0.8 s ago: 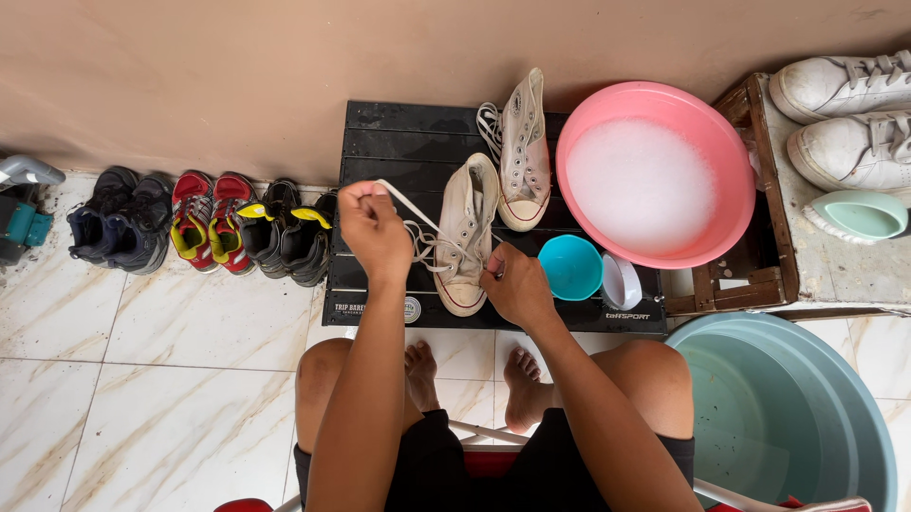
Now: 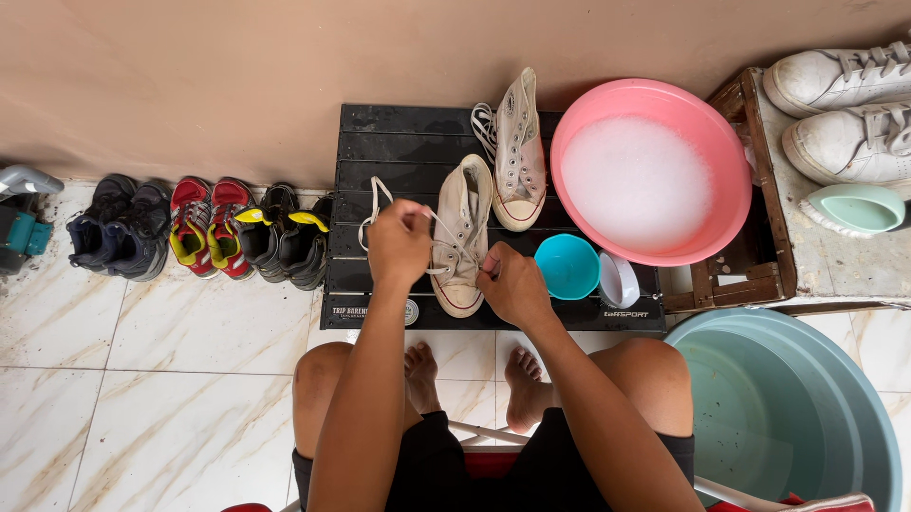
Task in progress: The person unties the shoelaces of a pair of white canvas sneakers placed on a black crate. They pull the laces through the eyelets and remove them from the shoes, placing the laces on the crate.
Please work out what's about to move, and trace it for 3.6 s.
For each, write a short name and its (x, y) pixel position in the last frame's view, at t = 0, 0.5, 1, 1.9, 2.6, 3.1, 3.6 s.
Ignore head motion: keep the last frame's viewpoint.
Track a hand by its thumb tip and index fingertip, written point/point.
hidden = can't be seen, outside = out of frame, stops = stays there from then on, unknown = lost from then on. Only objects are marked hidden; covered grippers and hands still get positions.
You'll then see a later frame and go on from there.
white shoelace: (387, 213) (386, 219) (384, 215) (425, 217) (412, 225) (388, 218) (392, 219)
left hand: (427, 215)/(428, 215) (455, 267)/(441, 257) (444, 247)/(447, 247) (402, 208)/(409, 207) (390, 198)/(394, 192) (439, 256)/(442, 257) (448, 274)/(439, 253)

